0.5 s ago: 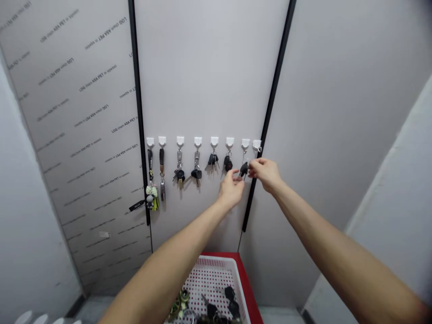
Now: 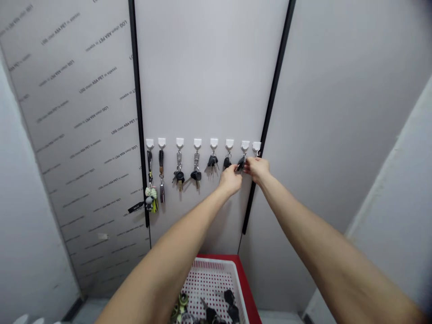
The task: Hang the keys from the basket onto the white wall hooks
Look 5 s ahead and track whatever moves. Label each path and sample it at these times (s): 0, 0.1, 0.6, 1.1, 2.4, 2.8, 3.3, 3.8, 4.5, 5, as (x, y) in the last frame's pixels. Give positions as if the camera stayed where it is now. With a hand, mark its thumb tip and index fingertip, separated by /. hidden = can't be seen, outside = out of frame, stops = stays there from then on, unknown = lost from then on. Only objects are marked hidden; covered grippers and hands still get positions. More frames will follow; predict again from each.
black key bunch on ring: hidden hidden (207, 320) (207, 317) (260, 165) (255, 166) stops
left hand: (238, 176)/(238, 167) (237, 181)/(237, 171) (205, 290)/(212, 280) (201, 314)/(209, 313) (256, 179)/(254, 170) (255, 181)/(253, 171) (232, 224)/(234, 214) (197, 275)/(197, 264) (198, 190)/(182, 158) (200, 206)/(195, 186)
right hand: (244, 159)/(248, 160) (246, 160)/(249, 161) (221, 304)/(216, 302) (217, 320)/outside (263, 156)/(262, 156) (259, 157)/(257, 157) (256, 190)/(253, 186) (214, 265)/(211, 266) (223, 189)/(240, 159) (214, 204)/(214, 191)

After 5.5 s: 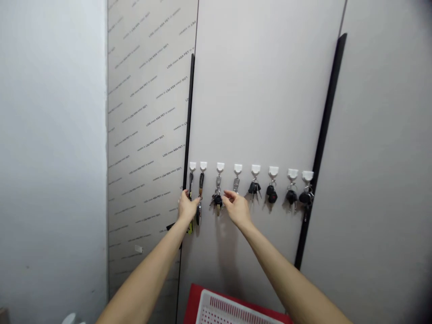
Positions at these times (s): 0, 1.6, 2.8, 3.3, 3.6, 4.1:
keychain with yellow-green charm and bow: (190, 205) (192, 222) outside stops
car key fob with braided strap: (200, 198) (195, 205) hidden hidden hidden hidden
black keys on metal clip: (236, 186) (236, 186) (238, 194) (245, 185) (254, 186) hidden
keys with round black fob: (271, 193) (271, 193) (268, 190) (267, 185) (265, 181) (261, 254)
left hand: (197, 198)/(187, 191) (202, 196)/(202, 194) (242, 200)/(233, 193) (245, 181)/(249, 181) (254, 183)/(260, 181) unknown

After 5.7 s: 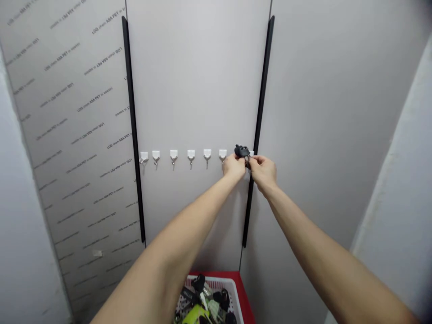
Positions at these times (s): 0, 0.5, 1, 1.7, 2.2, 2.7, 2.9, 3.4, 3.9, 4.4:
keychain with yellow-green charm and bow: (198, 312) (198, 312) (198, 312) (198, 312) (198, 312) (198, 312) (198, 312) (174, 317) (177, 302) (170, 292)
small black key bunch: (240, 152) (211, 257) hidden hidden hidden hidden hidden hidden hidden hidden
black key bunch on ring: (246, 156) (218, 259) hidden hidden hidden hidden hidden hidden hidden hidden
left hand: (243, 159)/(244, 159) (209, 263)/(215, 264) (206, 282)/(208, 284) (183, 193)/(186, 223) (188, 287)/(189, 287) (183, 296)/(186, 288) (182, 295)/(184, 288) (180, 284)/(182, 294) (191, 320)/(192, 305) (184, 300)/(191, 285)
right hand: (250, 159)/(246, 161) (221, 268)/(221, 277) (224, 288)/(221, 296) (217, 193)/(213, 222) (215, 293)/(218, 302) (198, 292)/(195, 286) (192, 295)/(191, 291) (195, 298)/(196, 297) (197, 285)/(197, 278) (202, 269)/(200, 264)

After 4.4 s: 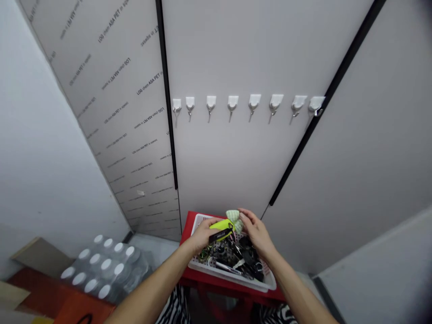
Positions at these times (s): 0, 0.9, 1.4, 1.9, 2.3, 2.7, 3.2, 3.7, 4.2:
keychain with yellow-green charm and bow: (225, 226) (214, 209) (217, 213) (217, 212) (201, 217) (191, 192) (184, 160) (186, 162) (179, 161)
left hand: (223, 233)/(228, 224) (210, 211)/(208, 208) (215, 218)/(214, 203) (216, 197)/(220, 192) (197, 190)/(203, 195) (175, 158)/(182, 162) (168, 129)/(175, 132) (173, 140)/(177, 141) (191, 206)/(197, 201)
right hand: (240, 214)/(236, 211) (236, 229)/(234, 230) (233, 210)/(233, 211) (219, 182)/(214, 176) (189, 182)/(188, 180) (171, 144)/(175, 148) (165, 113)/(171, 118) (172, 128)/(175, 130) (223, 229)/(221, 228)

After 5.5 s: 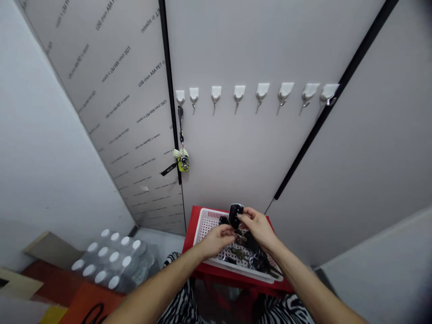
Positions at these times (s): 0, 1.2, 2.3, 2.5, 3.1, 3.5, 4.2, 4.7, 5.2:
car key fob with braided strap: (236, 220) (223, 228) (193, 137) stops
black and brass keys on metal clip: hidden hidden hidden hidden hidden hidden (257, 260) (255, 257) (237, 236)
left hand: (237, 239)/(239, 233) (228, 211)/(228, 208) (189, 136)/(194, 140) (189, 136)/(195, 140) (193, 150)/(196, 145) (207, 200)/(209, 192) (229, 235)/(233, 231) (229, 238)/(235, 236) (233, 241)/(242, 235)
right hand: (238, 215)/(238, 215) (231, 218)/(226, 214) (186, 111)/(190, 117) (188, 111)/(190, 117) (193, 125)/(194, 126) (241, 217)/(239, 216) (267, 269)/(260, 266) (260, 264)/(253, 261) (246, 232)/(240, 231)

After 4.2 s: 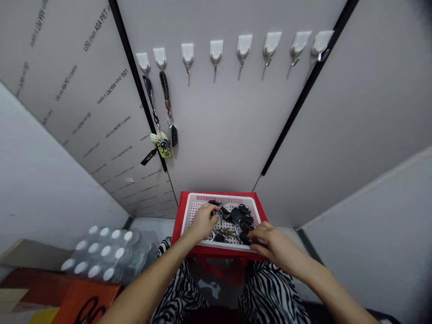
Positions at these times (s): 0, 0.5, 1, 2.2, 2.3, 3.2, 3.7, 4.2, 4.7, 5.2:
black and brass keys on metal clip: (244, 237) (243, 234) (224, 217) (190, 113) (188, 99) (190, 107) stops
left hand: (217, 216)/(221, 212) (217, 219)/(223, 216) (220, 222)/(230, 214) (184, 117)/(189, 120) (182, 102)/(185, 104) (207, 192)/(210, 186) (206, 212)/(212, 205) (207, 203)/(210, 202) (205, 199)/(207, 202) (201, 198)/(202, 197)
right hand: (253, 244)/(247, 242) (247, 239)/(241, 237) (232, 212)/(227, 211) (183, 90)/(186, 97) (181, 72)/(184, 80) (230, 200)/(225, 199) (234, 222)/(227, 213) (236, 216)/(230, 212) (223, 206)/(222, 210) (212, 224)/(206, 213)

